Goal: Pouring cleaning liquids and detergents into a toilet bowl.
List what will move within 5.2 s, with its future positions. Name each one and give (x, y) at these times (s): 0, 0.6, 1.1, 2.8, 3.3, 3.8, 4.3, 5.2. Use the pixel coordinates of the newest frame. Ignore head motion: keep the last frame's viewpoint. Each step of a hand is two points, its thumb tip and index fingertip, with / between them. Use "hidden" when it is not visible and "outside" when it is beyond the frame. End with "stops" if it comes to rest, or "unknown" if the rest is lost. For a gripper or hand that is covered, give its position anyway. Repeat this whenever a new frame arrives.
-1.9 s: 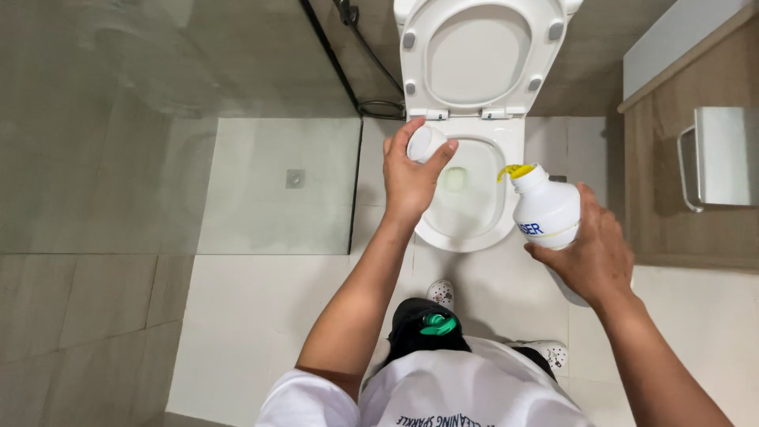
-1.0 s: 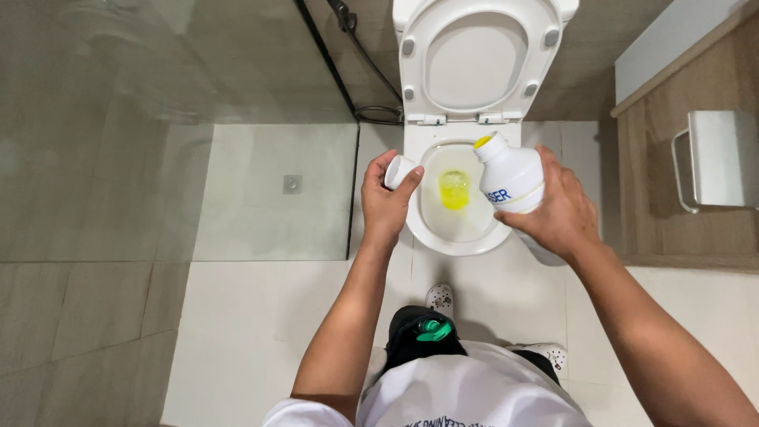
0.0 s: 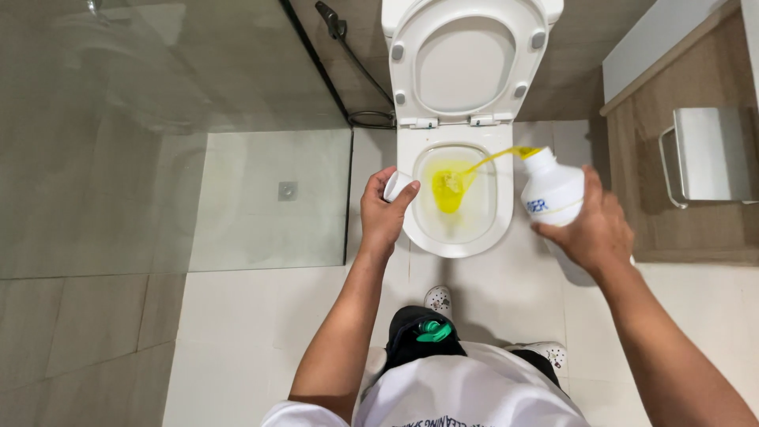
white degreaser bottle: (560, 210) (522, 259) (627, 422) outside outside outside outside hidden
white bottle cap: (398, 186) (496, 195) (684, 397) outside outside outside hidden hidden
left hand: (416, 183)/(396, 169) (511, 208)/(502, 173) outside/(726, 422) outside unknown
right hand: (534, 232)/(590, 167) (491, 280)/(568, 229) (546, 409)/(669, 378) outside outside outside outside outside

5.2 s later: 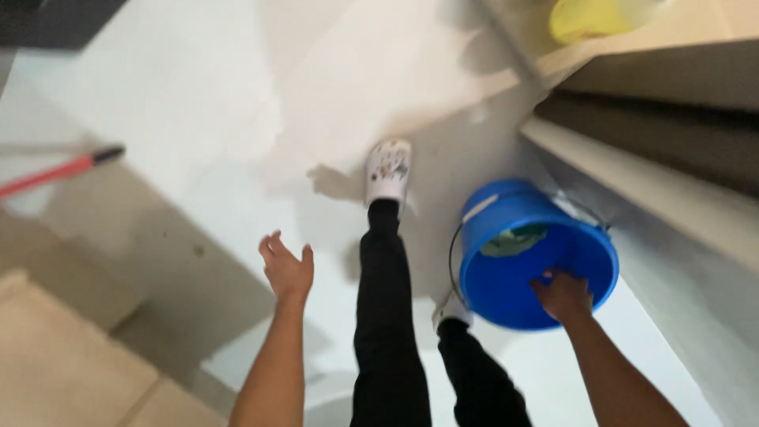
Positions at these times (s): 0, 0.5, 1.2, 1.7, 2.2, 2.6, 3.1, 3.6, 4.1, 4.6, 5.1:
left hand: (311, 253)/(279, 238) outside outside outside outside outside outside outside outside outside outside
right hand: (526, 286)/(541, 279) (443, 333)/(447, 317) outside outside outside outside outside outside outside outside outside

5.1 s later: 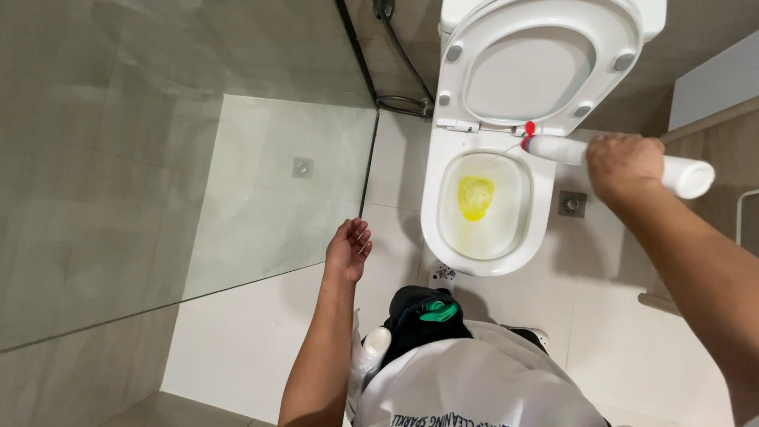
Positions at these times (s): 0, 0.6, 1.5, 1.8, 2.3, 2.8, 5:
white cleaner bottle with red cap: (614, 160) (548, 255) (531, 203) (567, 155) (621, 203) (573, 265) hidden
white toilet seat and lid: (533, 65) (533, 65) (533, 65) (533, 65) (533, 65) (533, 65) (534, 189)
left hand: (348, 221)/(359, 221) (352, 216)/(362, 217) (335, 235)/(346, 234) (331, 240)/(341, 240) (349, 229)/(359, 230) (370, 220)/(380, 222) (435, 297)/(436, 252)
right hand: (614, 175)/(614, 154) (554, 277)/(568, 258) (534, 210)/(528, 192) (565, 162)/(567, 148) (613, 210)/(620, 197) (577, 267)/(576, 257) unknown

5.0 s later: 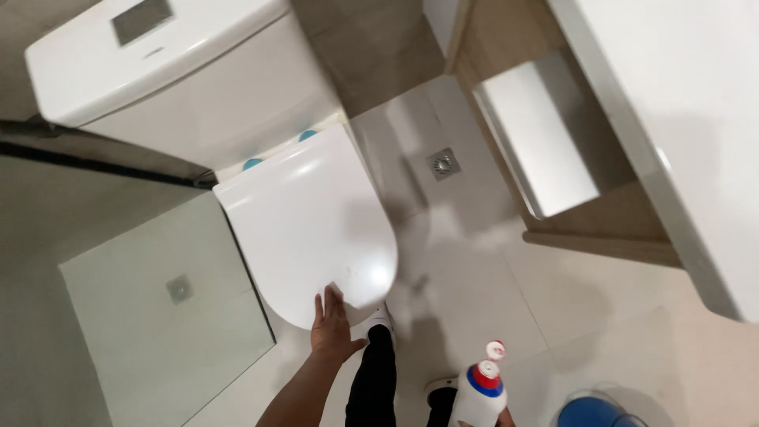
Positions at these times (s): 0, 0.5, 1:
white toilet seat and lid: (308, 228) (405, 326) (405, 326)

